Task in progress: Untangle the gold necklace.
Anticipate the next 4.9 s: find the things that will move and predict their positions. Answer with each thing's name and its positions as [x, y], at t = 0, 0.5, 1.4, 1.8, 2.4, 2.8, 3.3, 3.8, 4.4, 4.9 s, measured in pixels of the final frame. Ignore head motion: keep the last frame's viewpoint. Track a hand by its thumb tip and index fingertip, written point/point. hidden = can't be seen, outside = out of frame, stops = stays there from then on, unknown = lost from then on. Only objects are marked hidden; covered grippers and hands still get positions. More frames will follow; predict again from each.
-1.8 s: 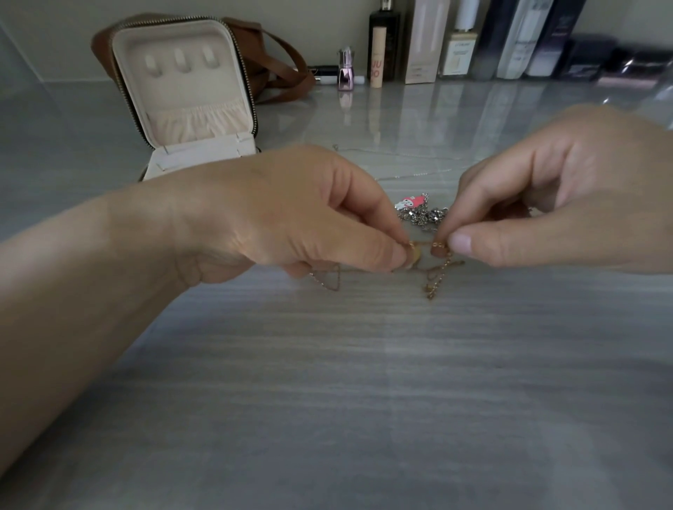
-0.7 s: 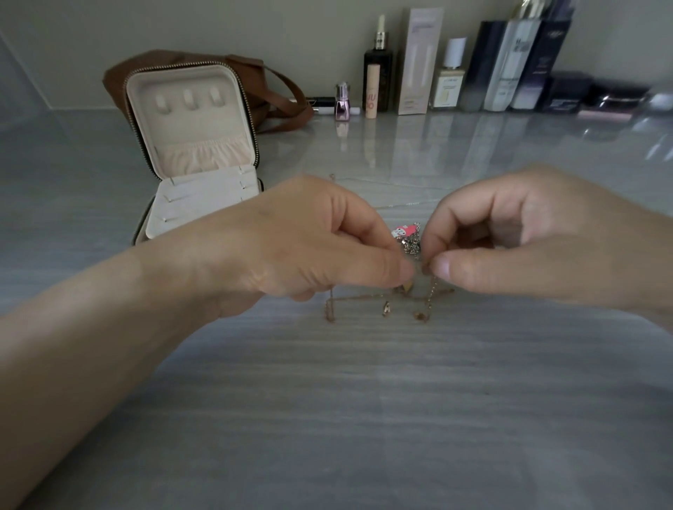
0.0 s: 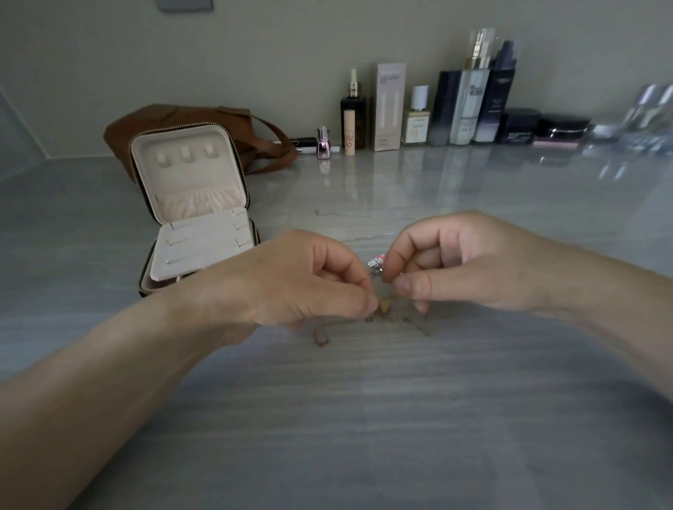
gold chain necklace with round pendant: [386, 308] [383, 313] [384, 323] [386, 322] [386, 322] [377, 309] stops
left hand: [382, 314]/[379, 316] [375, 331]/[374, 328] [386, 328]/[384, 332] [376, 336]/[378, 327] [378, 320]/[385, 314] [371, 302]/[375, 298] [375, 304]/[369, 294] [379, 283]/[377, 278] [385, 264]/[385, 270] [381, 267]/[382, 276]
right hand: [390, 298]/[378, 287] [383, 324]/[393, 321] [396, 338]/[387, 334] [393, 330]/[390, 321] [393, 319]/[386, 317] [389, 296]/[380, 283] [387, 279]/[386, 281] [383, 277]/[385, 277] [383, 276]/[381, 277] [385, 269]/[388, 275]

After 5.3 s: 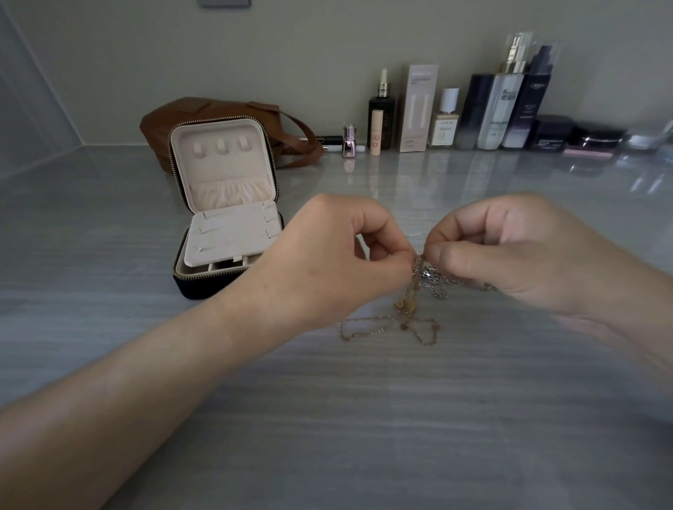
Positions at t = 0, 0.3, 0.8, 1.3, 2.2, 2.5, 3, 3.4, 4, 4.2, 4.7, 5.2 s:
gold chain necklace with round pendant: [407, 307] [409, 308] [410, 308] [410, 308] [411, 307] [410, 305] [414, 303] [414, 309] [412, 295] [412, 297] [411, 291] [410, 290]
left hand: [415, 260]/[416, 271] [428, 262]/[425, 265] [416, 255]/[423, 255] [415, 256]/[420, 255] [409, 259]/[413, 264] [413, 257]/[414, 261] [407, 260]/[405, 269] [406, 262]/[404, 269] [407, 243]/[409, 258] [405, 252]/[402, 265] [407, 242]/[414, 252] [404, 248]/[412, 255]
right hand: [424, 261]/[418, 269] [425, 257]/[416, 268] [407, 261]/[420, 275] [412, 265]/[427, 277] [418, 256]/[413, 269] [411, 249]/[415, 269] [408, 250]/[407, 263] [417, 261]/[416, 264] [413, 247]/[407, 262] [417, 251]/[411, 271] [423, 233]/[421, 231] [420, 234]/[420, 240]

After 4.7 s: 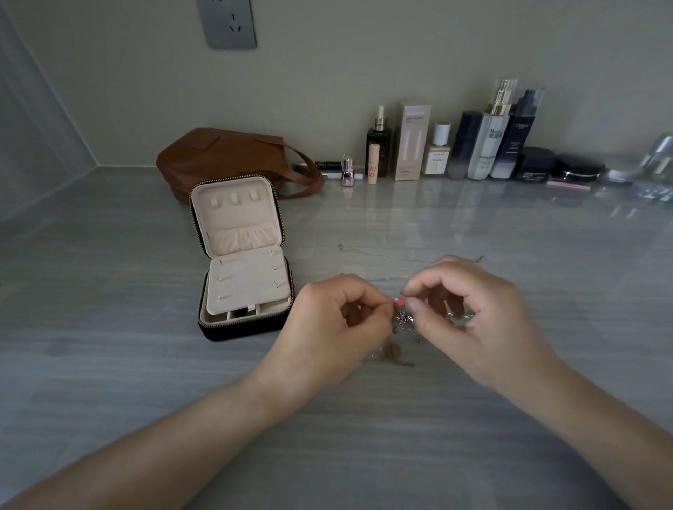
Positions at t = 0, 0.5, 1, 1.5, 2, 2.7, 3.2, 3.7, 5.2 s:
gold chain necklace with round pendant: [392, 350] [392, 348] [391, 349] [388, 349] [395, 352] [408, 368] [387, 359] [378, 387] [392, 385]
left hand: [391, 306]/[395, 318] [389, 309]/[394, 320] [386, 294]/[394, 300] [381, 298]/[386, 303] [390, 328]/[388, 335] [402, 370]/[399, 364] [372, 377]/[373, 383] [374, 384]/[377, 387] [389, 376]/[393, 379]
right hand: [403, 302]/[401, 301] [400, 304]/[402, 303] [379, 331]/[389, 322] [401, 305]/[406, 310] [399, 350]/[404, 352] [409, 375]/[408, 367] [406, 409]/[415, 397] [377, 389]/[374, 383] [384, 403]/[392, 390]

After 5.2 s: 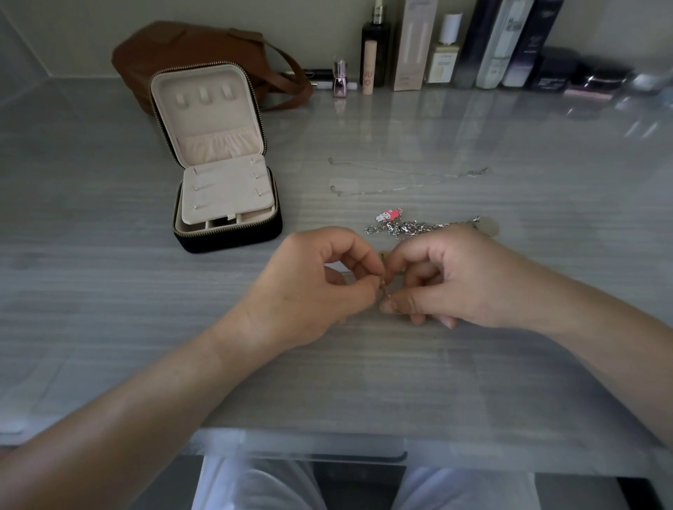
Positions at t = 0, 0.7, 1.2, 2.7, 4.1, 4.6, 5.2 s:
gold chain necklace with round pendant: [383, 288] [387, 268] [391, 263] [386, 264] [377, 277] [382, 276] [383, 272]
left hand: [380, 281]/[383, 280] [358, 265]/[390, 267] [399, 278]/[391, 275] [384, 284]/[384, 280] [373, 271]/[375, 279] [375, 272]/[372, 280] [381, 260]/[382, 264]
right hand: [374, 307]/[382, 293] [404, 258]/[412, 250] [399, 251]/[406, 246] [396, 261]/[400, 260] [394, 268]/[388, 276] [389, 276]/[388, 289] [393, 272]/[401, 274]

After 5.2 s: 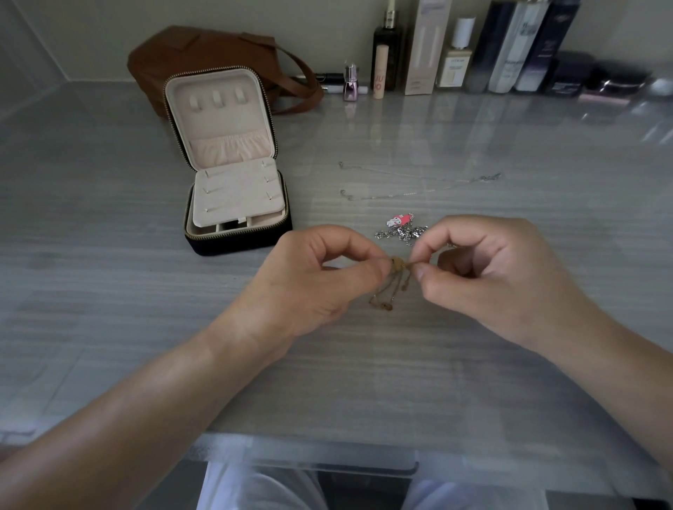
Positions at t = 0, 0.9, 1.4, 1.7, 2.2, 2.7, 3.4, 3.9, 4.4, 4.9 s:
gold chain necklace with round pendant: [395, 279] [396, 279] [391, 282] [392, 281] [391, 283] [392, 283] [392, 280] [381, 286] [380, 289] [388, 291]
left hand: [393, 267]/[394, 271] [400, 271]/[400, 271] [394, 270]/[407, 272] [392, 274]/[394, 281] [391, 271]/[391, 284] [391, 275]/[393, 284] [382, 281]/[387, 283] [371, 275]/[367, 283] [369, 271]/[366, 281] [385, 315]/[386, 316]
right hand: [406, 278]/[413, 281] [403, 292]/[401, 287] [391, 285]/[396, 263] [404, 251]/[393, 254] [412, 250]/[415, 266] [409, 256]/[416, 272] [401, 286]/[406, 292] [387, 313]/[394, 316] [394, 328]/[394, 328] [396, 327]/[381, 325]

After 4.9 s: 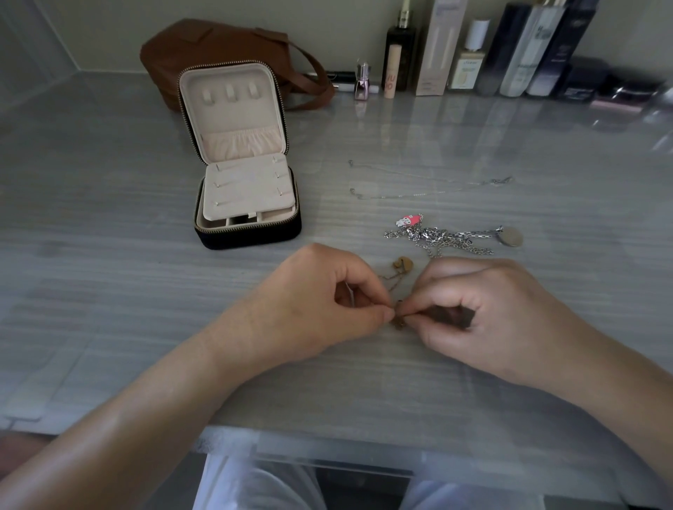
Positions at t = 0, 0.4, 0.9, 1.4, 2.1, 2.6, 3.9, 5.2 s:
left hand: [394, 315]/[396, 315] [414, 317]/[404, 312] [401, 306]/[402, 304] [403, 303]/[407, 304] [412, 310]/[404, 297] [408, 297]/[408, 298] [399, 291]/[400, 298] [396, 288]/[398, 288]
right hand: [405, 326]/[390, 325] [411, 301]/[404, 309] [420, 297]/[398, 298] [418, 287]/[403, 290] [416, 293]/[415, 294] [414, 298]/[414, 293] [402, 297]/[404, 298] [411, 286]/[411, 301]

